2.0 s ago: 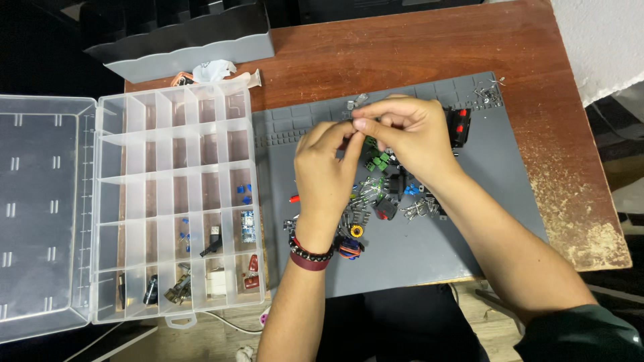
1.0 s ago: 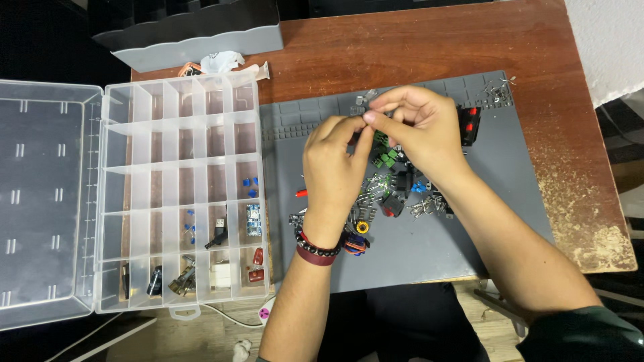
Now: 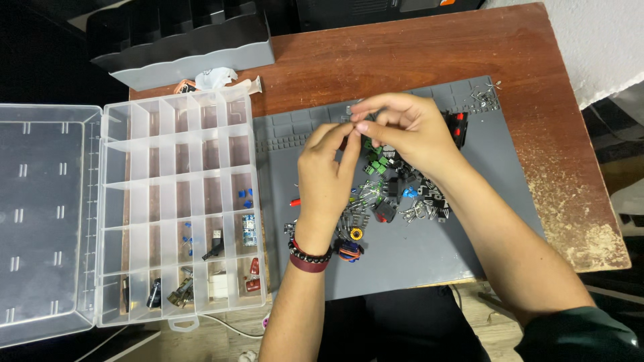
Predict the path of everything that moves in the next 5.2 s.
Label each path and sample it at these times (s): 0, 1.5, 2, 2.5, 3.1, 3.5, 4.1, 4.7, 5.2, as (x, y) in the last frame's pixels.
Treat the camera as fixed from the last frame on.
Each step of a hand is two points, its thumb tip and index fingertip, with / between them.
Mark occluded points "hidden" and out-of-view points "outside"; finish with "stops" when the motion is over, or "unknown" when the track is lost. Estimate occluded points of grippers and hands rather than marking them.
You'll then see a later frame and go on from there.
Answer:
left hand: (356, 130)/(358, 126) (355, 129)/(363, 125) (358, 132)/(367, 135) (353, 131)/(364, 135) (363, 132)/(368, 136) (357, 129)/(356, 126) (358, 126)/(357, 122) (347, 126)/(342, 116) (342, 122)/(339, 114)
right hand: (357, 128)/(353, 108) (371, 106)/(364, 96) (370, 108)/(361, 92) (366, 116)/(360, 95) (361, 120)/(364, 109) (358, 119)/(359, 113) (366, 109)/(358, 117) (355, 128)/(354, 118) (352, 127)/(349, 123)

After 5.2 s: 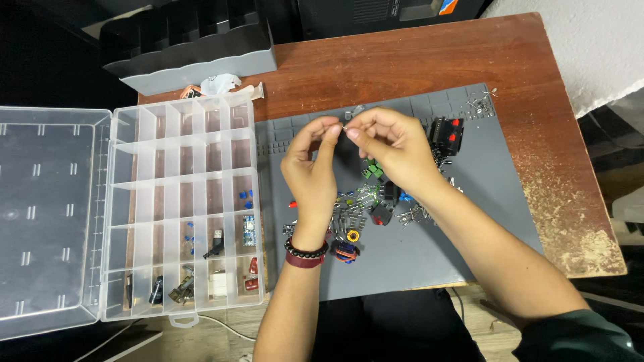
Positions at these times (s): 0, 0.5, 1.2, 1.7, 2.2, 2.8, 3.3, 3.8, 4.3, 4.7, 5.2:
yellow LED with wire legs: (343, 127) (340, 117) (354, 124) (358, 126) (350, 125) (354, 126) (363, 130) (356, 129) (355, 133) (359, 129) (354, 128)
left hand: (339, 127)/(336, 119) (334, 125)/(328, 117) (360, 132)/(354, 121) (357, 133)/(358, 127) (345, 129)/(354, 126) (354, 134)/(357, 129) (359, 134)/(363, 131) (348, 132)/(357, 132) (361, 137)/(362, 132) (361, 136)/(361, 129) (358, 135)/(357, 126)
right hand: (349, 132)/(346, 128) (352, 127)/(353, 110) (358, 124)/(359, 111) (363, 118)/(358, 110) (357, 127)/(352, 107) (358, 124)/(355, 117) (364, 116)/(361, 125) (364, 120)/(353, 118) (360, 119)/(359, 118) (360, 116)/(358, 121) (355, 124)/(357, 117)

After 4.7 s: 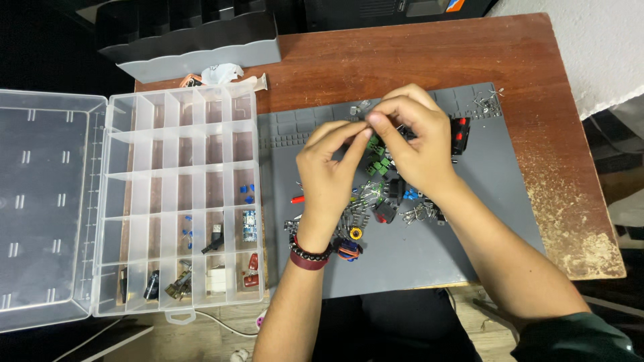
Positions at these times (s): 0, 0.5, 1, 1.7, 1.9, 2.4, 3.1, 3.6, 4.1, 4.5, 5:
yellow LED with wire legs: (367, 125) (361, 123) (364, 122) (363, 123) (357, 126) (360, 122) (356, 126) (359, 121) (360, 118) (359, 123) (354, 124)
left hand: (369, 132)/(370, 124) (365, 130)/(364, 122) (371, 130)/(367, 120) (369, 129)/(364, 122) (367, 131)/(365, 126) (361, 127)/(354, 119) (350, 123)/(338, 113) (357, 123)/(355, 118) (347, 119)/(355, 111) (355, 127)/(357, 120) (350, 124)/(346, 125)
right hand: (369, 111)/(367, 116) (363, 119)/(365, 112) (366, 119)/(367, 113) (367, 118)/(367, 117) (361, 125)/(366, 118) (365, 117)/(363, 112) (357, 129)/(358, 119) (361, 124)/(360, 115) (366, 115)/(363, 115) (362, 117)/(363, 120) (362, 118)/(363, 123)

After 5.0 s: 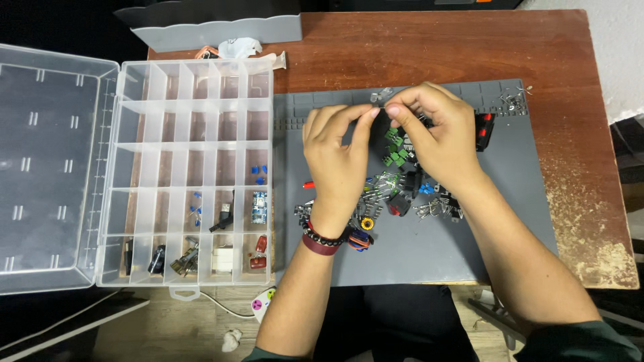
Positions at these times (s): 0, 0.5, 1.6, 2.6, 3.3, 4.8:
yellow LED with wire legs: (382, 108) (387, 102) hidden hidden (163, 226) (163, 226)
left hand: (375, 109)/(371, 109) (370, 109)/(368, 106) (164, 219)/(159, 218) (138, 204)/(141, 214) (346, 144)/(346, 141) (374, 108)/(373, 112)
right hand: (387, 104)/(388, 109) (406, 91)/(401, 77) (407, 87)/(404, 98) (395, 99)/(393, 105) (366, 194)/(371, 179) (380, 111)/(381, 102)

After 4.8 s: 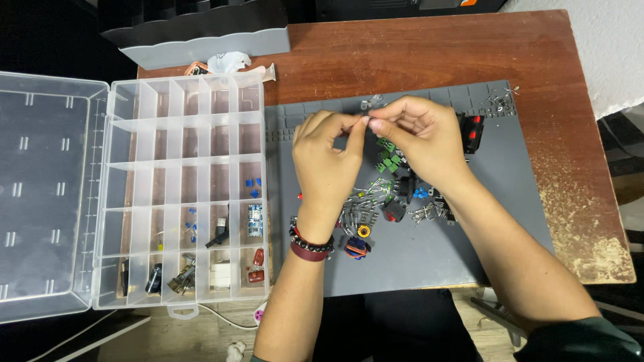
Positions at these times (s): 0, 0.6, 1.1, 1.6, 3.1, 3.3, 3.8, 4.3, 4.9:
blue LED with wire legs: (367, 119) (378, 109) (379, 104) (382, 117) (368, 119) (373, 117) (361, 105) (352, 103) (377, 111)
left hand: (364, 119)/(363, 123) (376, 117)/(377, 111) (374, 119)/(372, 108) (376, 119)/(378, 115) (365, 113)/(365, 113) (369, 114)/(361, 104) (363, 111)/(367, 106) (352, 110)/(357, 102) (379, 122)/(379, 110)
right hand: (370, 121)/(371, 112) (384, 107)/(378, 104) (386, 104)/(385, 101) (391, 104)/(381, 113) (370, 122)/(364, 121) (373, 121)/(366, 117) (372, 119)/(364, 116) (386, 106)/(379, 97) (379, 110)/(377, 101)

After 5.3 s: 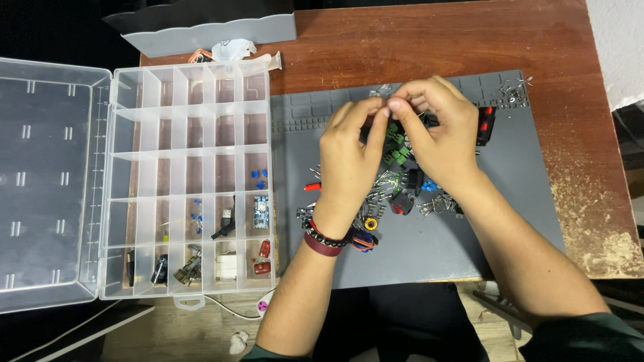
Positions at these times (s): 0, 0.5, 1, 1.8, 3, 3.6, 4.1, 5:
blue LED with wire legs: (387, 104) (393, 99) (385, 103) (399, 102) (393, 104) (408, 81) (380, 105) (382, 106)
left hand: (384, 111)/(387, 104) (388, 108)/(389, 102) (383, 107)/(386, 109) (394, 108)/(400, 101) (386, 112)/(392, 105) (374, 108)/(375, 97) (385, 107)/(384, 91) (379, 105)/(382, 97)
right hand: (392, 95)/(393, 98) (400, 88)/(393, 84) (387, 101)/(388, 99) (406, 89)/(392, 94) (395, 96)/(393, 96) (403, 88)/(402, 82) (382, 116)/(381, 102) (387, 103)/(386, 102)

